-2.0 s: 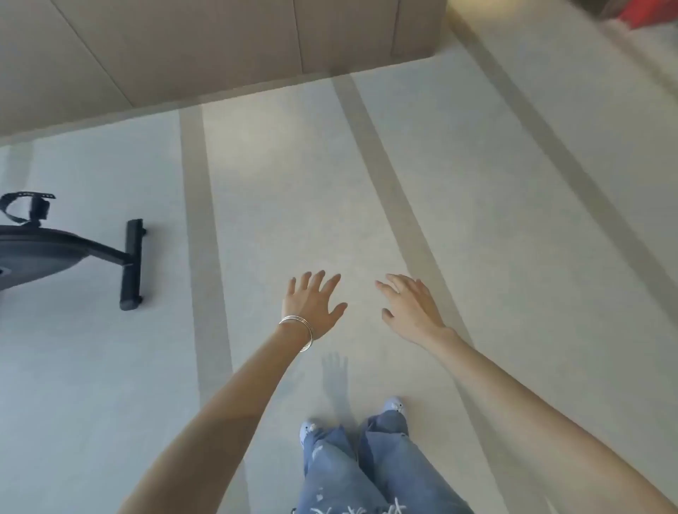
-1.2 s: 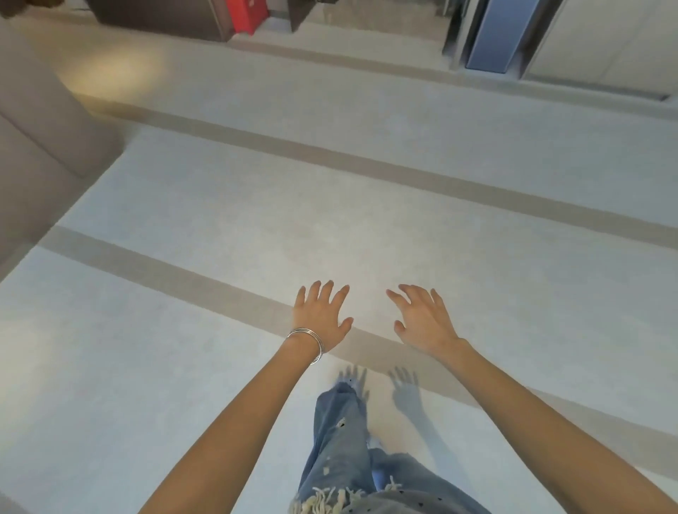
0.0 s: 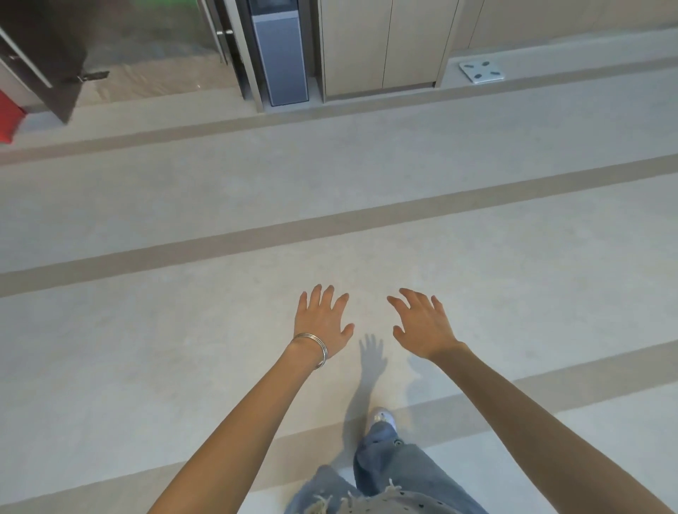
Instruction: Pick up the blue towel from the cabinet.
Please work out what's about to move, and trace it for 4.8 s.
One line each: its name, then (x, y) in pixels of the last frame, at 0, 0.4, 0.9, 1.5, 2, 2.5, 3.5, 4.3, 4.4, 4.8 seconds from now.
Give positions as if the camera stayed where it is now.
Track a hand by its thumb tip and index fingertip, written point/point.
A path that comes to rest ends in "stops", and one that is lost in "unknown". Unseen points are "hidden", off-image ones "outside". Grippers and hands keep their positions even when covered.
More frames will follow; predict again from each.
left hand: (351, 319)/(344, 288) (362, 258)/(355, 234) (360, 148)/(357, 132) (390, 93)/(387, 81) (395, 56)/(391, 46) (389, 9)/(386, 1) outside outside outside outside
right hand: (395, 322)/(391, 292) (403, 264)/(398, 240) (395, 156)/(395, 138) (421, 93)/(419, 81) (422, 59)/(419, 49) (410, 17)/(409, 9) outside outside outside outside

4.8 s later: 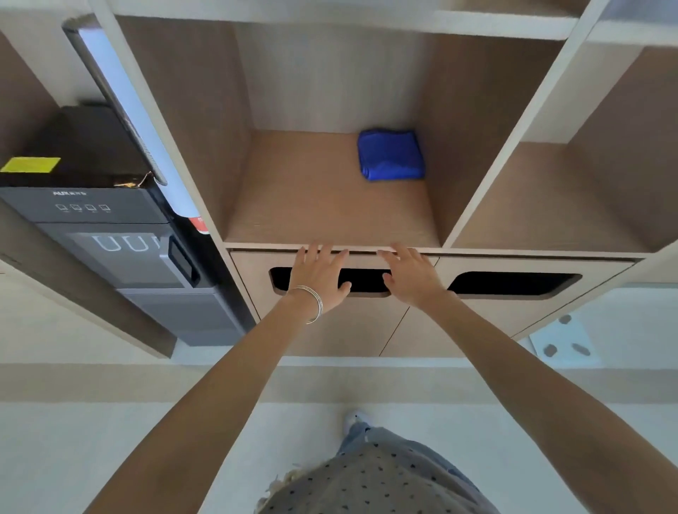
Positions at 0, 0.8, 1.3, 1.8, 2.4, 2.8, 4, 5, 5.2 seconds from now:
blue towel: (391, 155) (391, 155) (391, 157) (387, 188) (378, 218) (382, 225) (373, 237) (235, 429) outside
left hand: (348, 278)/(344, 245) (349, 229)/(340, 203) (343, 225)/(338, 198) (335, 236)/(331, 210) (337, 245)/(337, 218) (327, 250)/(321, 224) (341, 291)/(321, 265) outside/(178, 512) outside
right hand: (387, 271)/(382, 246) (385, 197)/(375, 176) (388, 175)/(382, 166) (394, 213)/(383, 207) (377, 228)/(376, 216) (354, 235)/(356, 208) (383, 260)/(365, 230) (248, 422)/(226, 427) outside

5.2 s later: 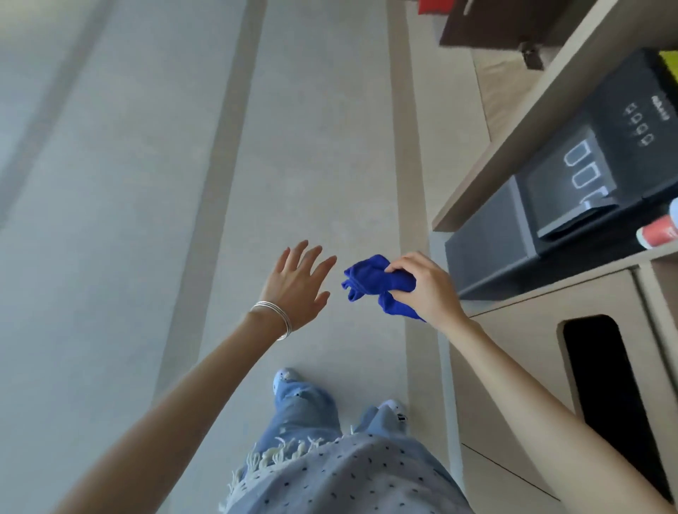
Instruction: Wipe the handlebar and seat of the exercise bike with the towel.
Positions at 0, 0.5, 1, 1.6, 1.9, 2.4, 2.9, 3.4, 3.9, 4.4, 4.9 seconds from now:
blue towel: (382, 283) (207, 259) (118, 204) (42, 147) outside outside outside outside outside outside outside
left hand: (317, 306)/(322, 269) (151, 298)/(135, 266) (57, 247)/(34, 229) outside outside outside outside outside outside outside outside
right hand: (394, 292)/(388, 276) (224, 261)/(208, 252) (132, 199)/(113, 194) (61, 139)/(37, 135) outside outside outside outside outside outside outside

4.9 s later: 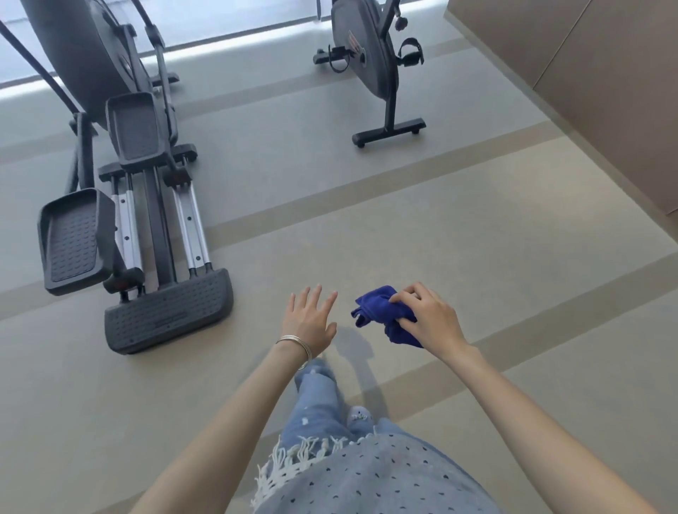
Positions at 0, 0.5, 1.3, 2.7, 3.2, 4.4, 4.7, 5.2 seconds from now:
blue towel: (387, 313) (352, 182) (343, 64) outside outside outside outside outside
left hand: (334, 319)/(332, 286) (313, 195)/(315, 171) (312, 75)/(311, 57) outside outside outside outside outside
right hand: (403, 317)/(393, 304) (366, 187)/(358, 176) (352, 66)/(348, 58) outside outside outside outside outside

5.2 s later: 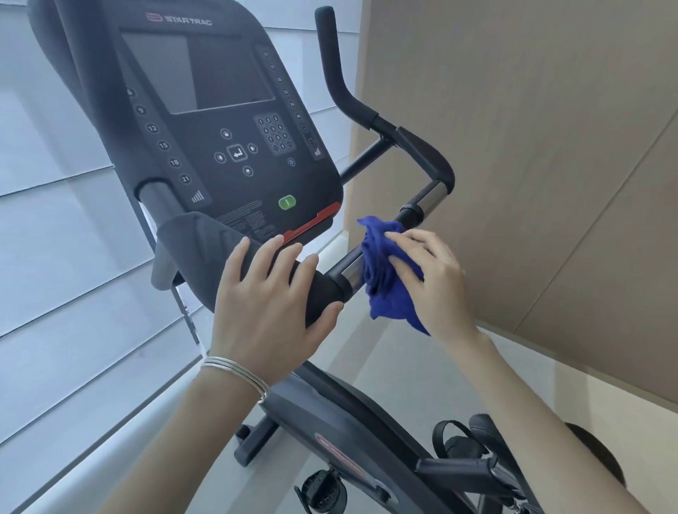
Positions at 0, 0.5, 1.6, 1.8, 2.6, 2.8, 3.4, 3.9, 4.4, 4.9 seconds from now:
blue towel: (390, 271) (386, 339) (423, 267) (397, 237) (360, 263) (383, 242) (396, 241) (368, 330) (374, 309) (385, 296)
right hand: (394, 255)/(390, 236) (392, 329)/(382, 308) (431, 248)/(435, 236) (398, 219)/(391, 203) (350, 271)/(337, 245) (375, 233)/(358, 220) (393, 239)/(381, 227) (351, 330)/(362, 305) (358, 303)/(373, 285) (368, 289)/(383, 270)

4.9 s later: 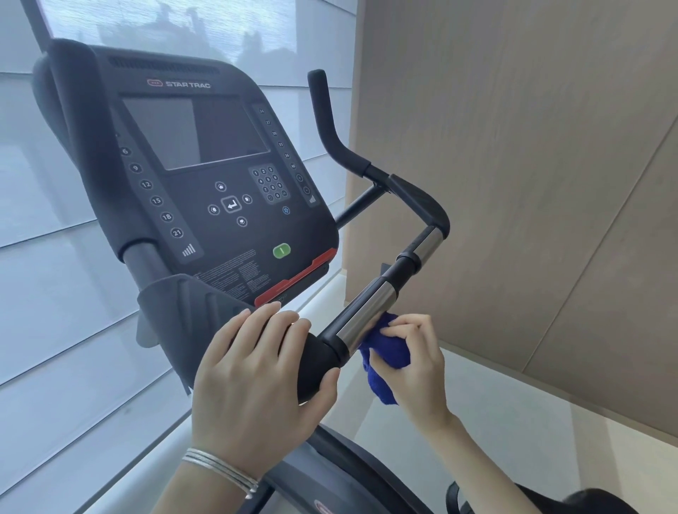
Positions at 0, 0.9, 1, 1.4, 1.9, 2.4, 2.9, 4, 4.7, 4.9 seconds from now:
blue towel: (386, 355) (360, 317) (393, 290) (425, 301) (424, 251) (437, 246) (453, 261) (443, 276) (440, 238) (435, 240)
left hand: (326, 362)/(301, 336) (326, 361)/(299, 338) (327, 362)/(301, 336) (341, 354)/(309, 323) (412, 303)/(382, 291) (388, 311)/(383, 292) (390, 303)/(383, 291) (398, 285)/(379, 277) stops
right hand: (367, 348)/(382, 326) (351, 313)/(349, 295) (384, 282)/(382, 270) (427, 300)/(423, 288) (423, 245)/(410, 240) (437, 243)/(424, 236) (451, 255)/(445, 244) (437, 270)/(437, 261) (432, 226)/(429, 217) (426, 231)/(419, 224)

